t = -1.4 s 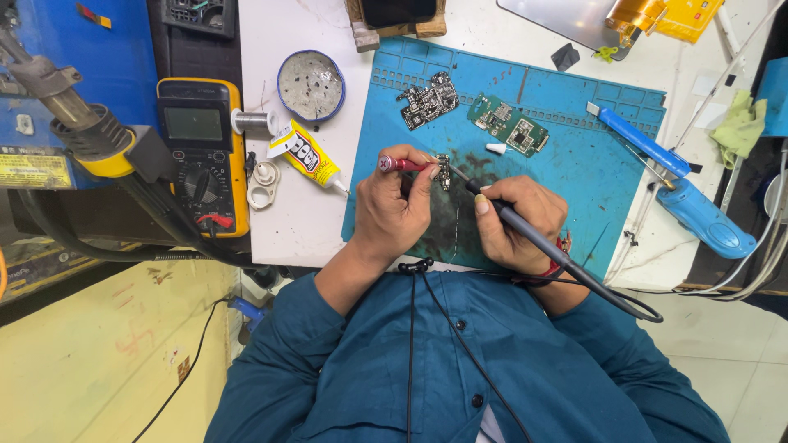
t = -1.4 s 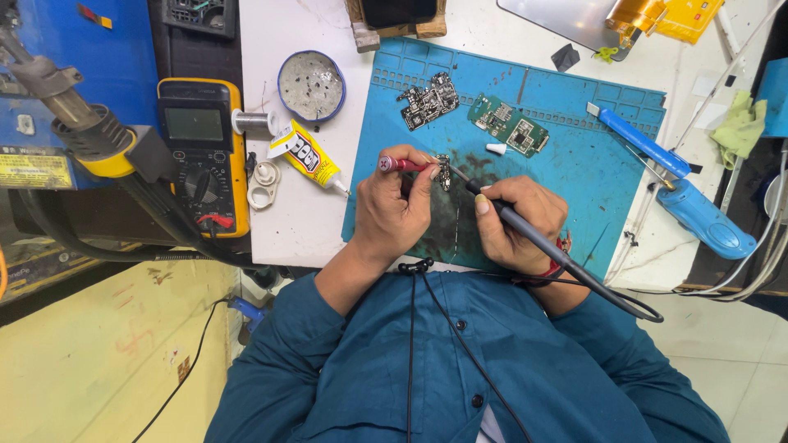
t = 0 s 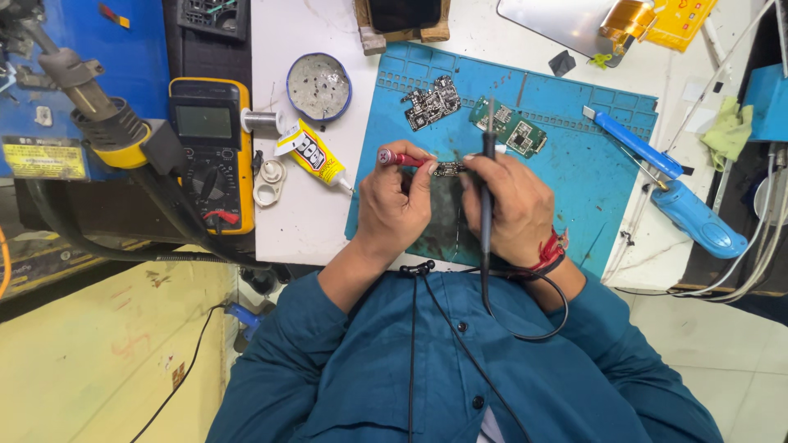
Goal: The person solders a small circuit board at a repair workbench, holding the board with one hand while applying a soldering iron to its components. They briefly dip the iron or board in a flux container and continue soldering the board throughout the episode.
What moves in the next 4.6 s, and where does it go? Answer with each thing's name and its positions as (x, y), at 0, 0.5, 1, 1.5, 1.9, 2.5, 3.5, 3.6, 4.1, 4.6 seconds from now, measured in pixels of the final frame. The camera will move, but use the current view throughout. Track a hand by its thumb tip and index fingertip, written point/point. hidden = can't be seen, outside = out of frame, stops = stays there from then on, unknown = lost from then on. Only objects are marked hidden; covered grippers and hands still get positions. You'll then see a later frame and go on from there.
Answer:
grey soldering iron: (486, 197) (510, 222) (514, 230) (510, 229) (509, 229) (510, 229) (520, 234) (515, 233) (485, 201) (474, 199)
right hand: (465, 180)/(467, 158) (478, 189)/(488, 172) (473, 198)/(475, 192) (468, 197)/(473, 190) (468, 196)/(470, 191) (470, 197)/(472, 190) (482, 198)/(487, 193) (482, 199)/(485, 188) (465, 182)/(470, 159) (465, 183)/(458, 157)

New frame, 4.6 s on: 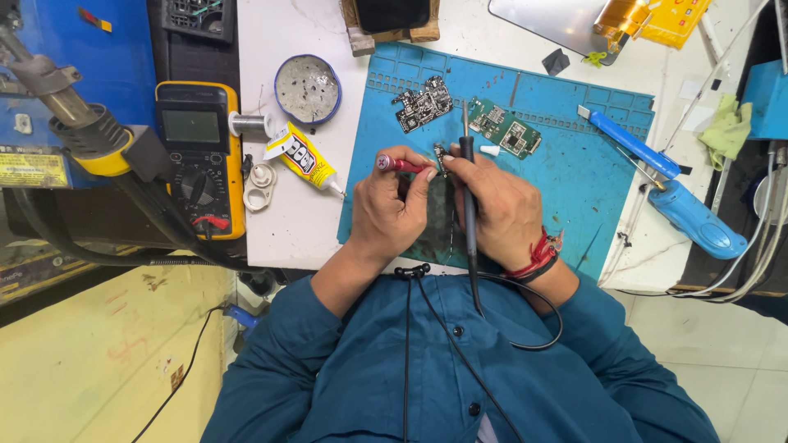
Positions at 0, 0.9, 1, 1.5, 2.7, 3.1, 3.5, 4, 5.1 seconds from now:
grey soldering iron: (469, 201) (512, 236) (507, 236) (505, 238) (507, 238) (506, 237) (506, 239) (510, 233) (511, 233)
right hand: (460, 184)/(452, 158) (477, 199)/(480, 204) (473, 200)/(477, 203) (472, 202)/(475, 204) (473, 202)/(477, 205) (473, 201)/(477, 204) (474, 202)/(476, 202) (476, 197)/(479, 201) (476, 195)/(480, 199)

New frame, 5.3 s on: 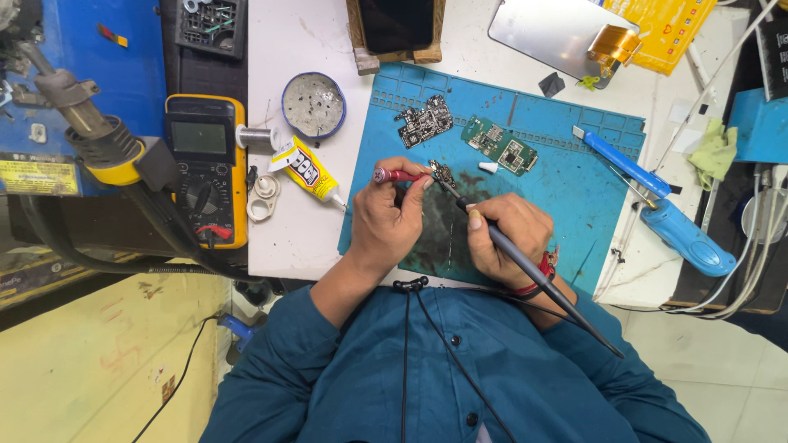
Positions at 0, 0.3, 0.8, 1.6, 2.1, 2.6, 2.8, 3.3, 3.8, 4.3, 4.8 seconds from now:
grey soldering iron: (507, 247) (508, 246) (477, 216) (458, 208) (522, 224) (512, 248) (507, 245) stops
right hand: (474, 209)/(478, 213) (475, 210)/(479, 214) (453, 197)/(460, 175) (451, 194)/(438, 170) (481, 191)/(491, 173) (474, 212)/(483, 211) stops

